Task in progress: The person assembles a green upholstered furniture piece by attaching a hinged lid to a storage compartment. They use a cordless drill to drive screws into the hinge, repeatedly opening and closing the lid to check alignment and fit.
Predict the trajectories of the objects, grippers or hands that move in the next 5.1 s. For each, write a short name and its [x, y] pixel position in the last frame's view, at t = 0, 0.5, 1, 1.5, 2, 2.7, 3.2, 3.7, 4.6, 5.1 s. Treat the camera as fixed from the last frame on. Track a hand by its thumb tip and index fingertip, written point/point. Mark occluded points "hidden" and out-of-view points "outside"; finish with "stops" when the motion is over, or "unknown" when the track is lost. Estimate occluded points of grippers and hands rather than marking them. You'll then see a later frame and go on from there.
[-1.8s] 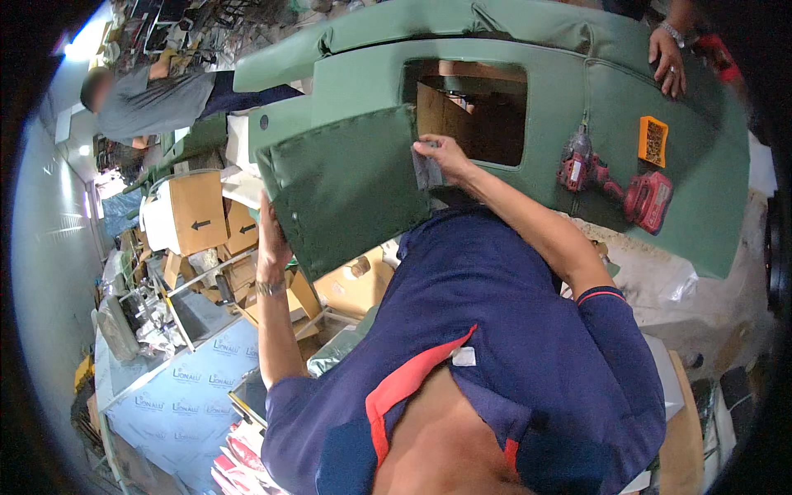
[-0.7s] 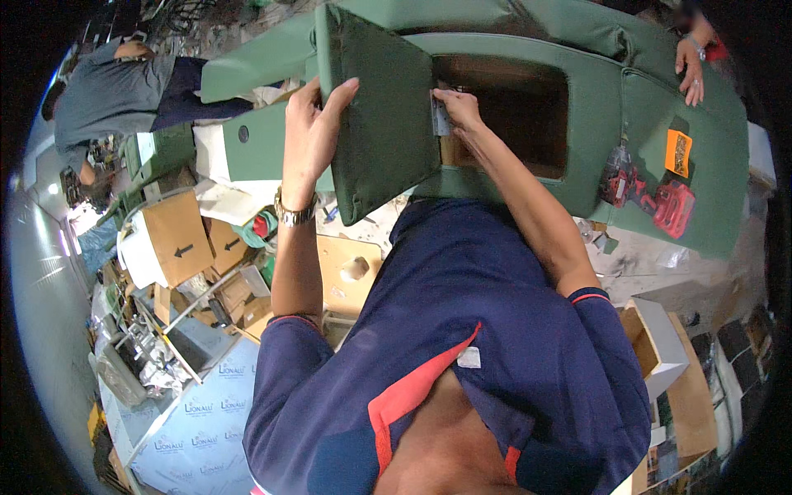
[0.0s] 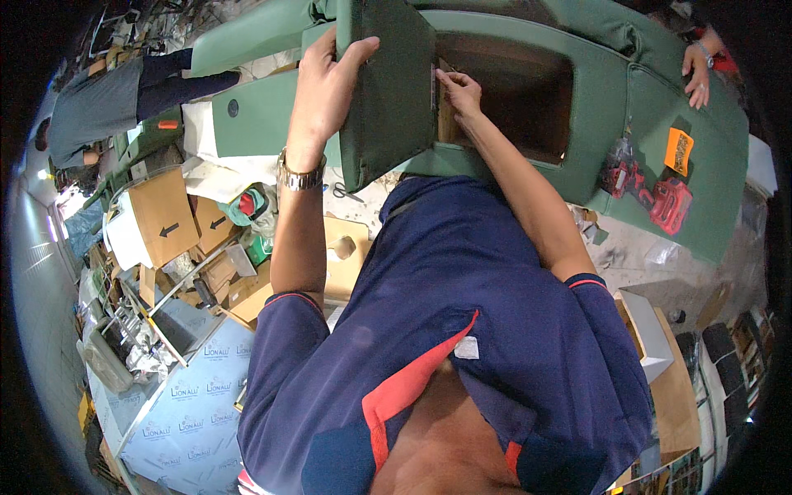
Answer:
green upholstered lid with red knob: [381, 87] [396, 83] [458, 71] [528, 96] [520, 90] [518, 92] [513, 102] [507, 106] stops
left hand: [369, 42]/[364, 44] [400, 40]/[391, 34] [452, 51]/[437, 15] [458, 134]/[439, 97] [461, 134]/[439, 101] [450, 120]/[429, 93] [448, 56]/[434, 31] [434, 62]/[419, 38] [437, 68]/[422, 43] [434, 70]/[421, 43]
right hand: [437, 72]/[440, 75] [439, 86]/[440, 79] [479, 111]/[489, 66] [594, 125]/[610, 115] [581, 109]/[601, 111] [578, 118]/[598, 115] [567, 138]/[591, 124] [557, 147]/[586, 138] [558, 159]/[584, 148] [561, 158]/[585, 145]

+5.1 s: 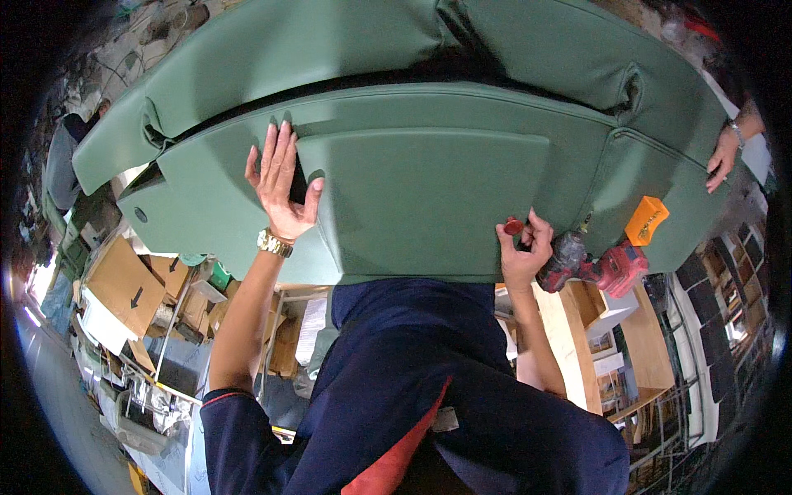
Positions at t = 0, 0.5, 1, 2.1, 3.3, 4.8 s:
green upholstered lid with red knob: [423, 203] [423, 200] [425, 193] [425, 183] [432, 163] [432, 159]
left hand: [322, 174]/[294, 134] [318, 168]/[296, 132] [316, 160]/[305, 134] [325, 153]/[314, 130] [339, 185]/[323, 162] [343, 193]/[329, 173]
right hand: [496, 227]/[527, 210] [495, 218]/[527, 203] [497, 205]/[529, 189] [510, 196]/[537, 184] [512, 167]/[544, 151] [514, 168]/[544, 150]

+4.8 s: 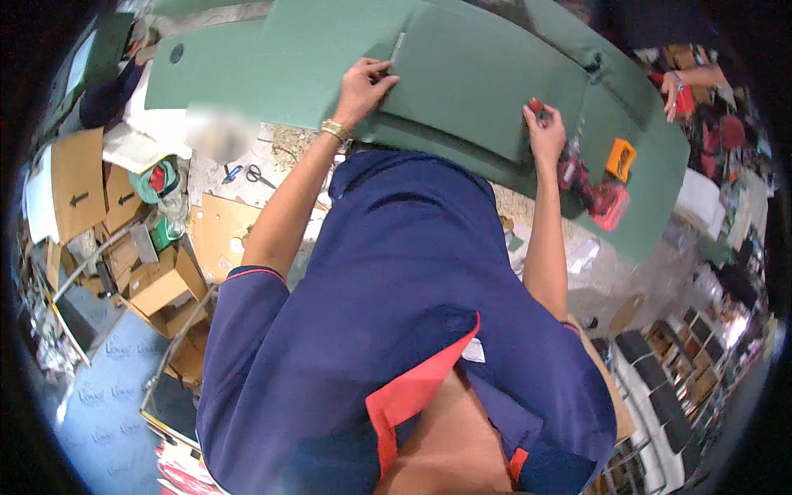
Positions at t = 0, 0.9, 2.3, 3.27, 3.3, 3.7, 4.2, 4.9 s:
green upholstered lid with red knob: [470, 80] [479, 83] [437, 43] [319, 35] [315, 34] [312, 34] [341, 42] [309, 37]
left hand: [396, 79]/[390, 64] [406, 96]/[402, 78] [424, 107]/[413, 54] [312, 114]/[315, 91] [308, 113]/[309, 91] [356, 93]/[339, 84] [371, 97]/[354, 90] [363, 88]/[343, 83]
right hand: [523, 109]/[542, 111] [544, 124]/[575, 131] [401, 67]/[402, 60] [367, 71]/[367, 60] [368, 73]/[367, 60] [376, 78]/[375, 57] [377, 82]/[376, 57] [373, 80]/[372, 64]

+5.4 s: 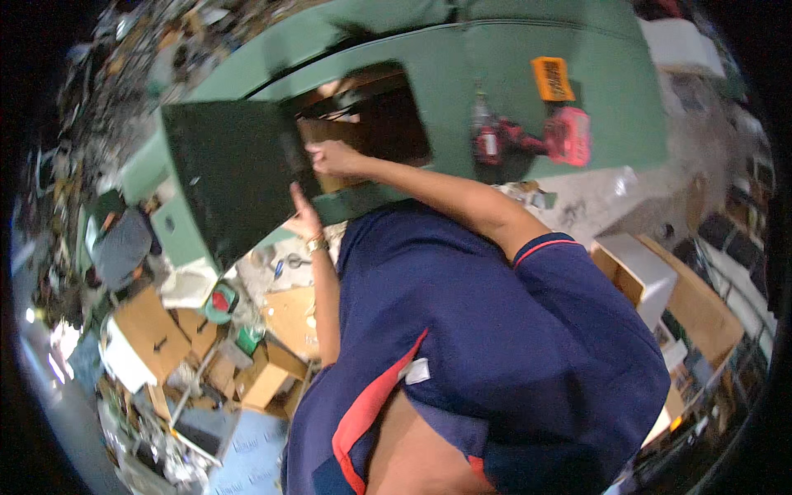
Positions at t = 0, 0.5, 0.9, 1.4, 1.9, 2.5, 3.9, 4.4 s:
green upholstered lid with red knob: [235, 173] [230, 175] [232, 173] [233, 170] [232, 168] [231, 167] [222, 199] [209, 206]
red cordless drill: [526, 139] [526, 139] [526, 139] [526, 139] [526, 139] [526, 139] [375, 148] [355, 157]
small screw: hidden hidden hidden [505, 59] [476, 74] [475, 74] [309, 127] [300, 132]
left hand: [295, 183]/[284, 184] [294, 183]/[281, 187] [293, 181]/[280, 185] [293, 179]/[280, 183] [295, 179]/[282, 183] [296, 179]/[285, 181] [298, 191]/[289, 198] [304, 206]/[296, 204]
right hand: [315, 169]/[306, 148] [550, 73]/[553, 68] [544, 69]/[545, 66] [509, 56]/[505, 57] [472, 67]/[471, 72] [474, 71]/[475, 76] [370, 143]/[382, 150] [345, 140]/[340, 150]

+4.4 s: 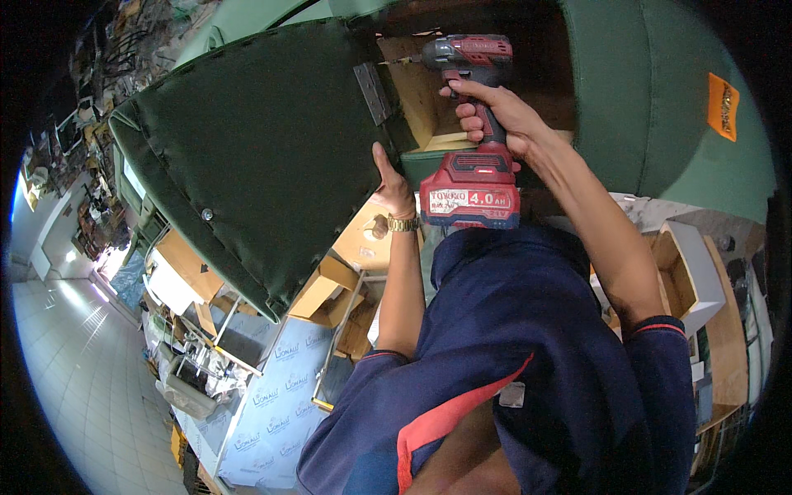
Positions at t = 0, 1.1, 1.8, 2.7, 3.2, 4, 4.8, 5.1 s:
green upholstered lid with red knob: [254, 155] [250, 167] [250, 168] [247, 170] [245, 168] [265, 155] [472, 70] [479, 64]
red cordless drill: [476, 124] [471, 122] [472, 123] [472, 121] [470, 120] [468, 120] [704, 187] [720, 206]
left hand: [382, 150]/[372, 146] [381, 158]/[372, 154] [385, 158]/[377, 156] [389, 159]/[379, 157] [385, 159]/[374, 156] [384, 150]/[380, 140] [495, 144]/[513, 102] [525, 135]/[545, 98]
right hand: [455, 85]/[444, 94] [441, 93]/[444, 99] [444, 94]/[449, 100] [443, 97]/[449, 103] [439, 97]/[449, 104] [436, 93]/[439, 98] [696, 151]/[691, 131] [715, 176]/[718, 160]

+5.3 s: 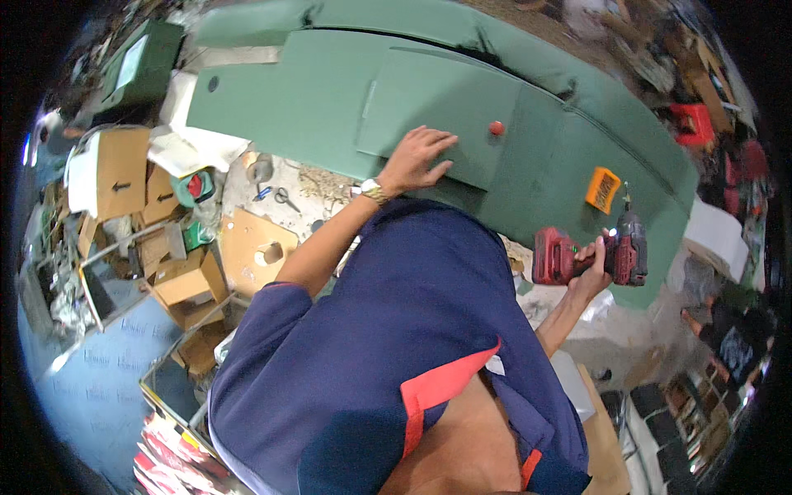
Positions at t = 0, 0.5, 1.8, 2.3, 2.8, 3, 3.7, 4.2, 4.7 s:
green upholstered lid with red knob: [436, 115] [441, 114] [445, 119] [438, 120] [439, 117] [440, 117] [447, 118] [461, 116] [460, 114]
red cordless drill: [592, 255] [631, 262] [638, 254] [630, 255] [586, 238] [563, 219] [545, 210] stops
left hand: [448, 165]/[456, 137] [415, 174]/[422, 156] [499, 193]/[505, 181] [380, 142]/[380, 141] [368, 152]/[378, 160] [371, 154]/[381, 160] [370, 158]/[384, 156] [381, 156]/[400, 158] [379, 145]/[405, 154]
right hand: [599, 238]/[603, 230] [643, 251]/[648, 251] [653, 241]/[656, 241] [647, 247]/[641, 247] [583, 222]/[597, 218] [558, 215]/[574, 205] [500, 180]/[526, 174] [532, 158]/[528, 162] [535, 155]/[530, 160]

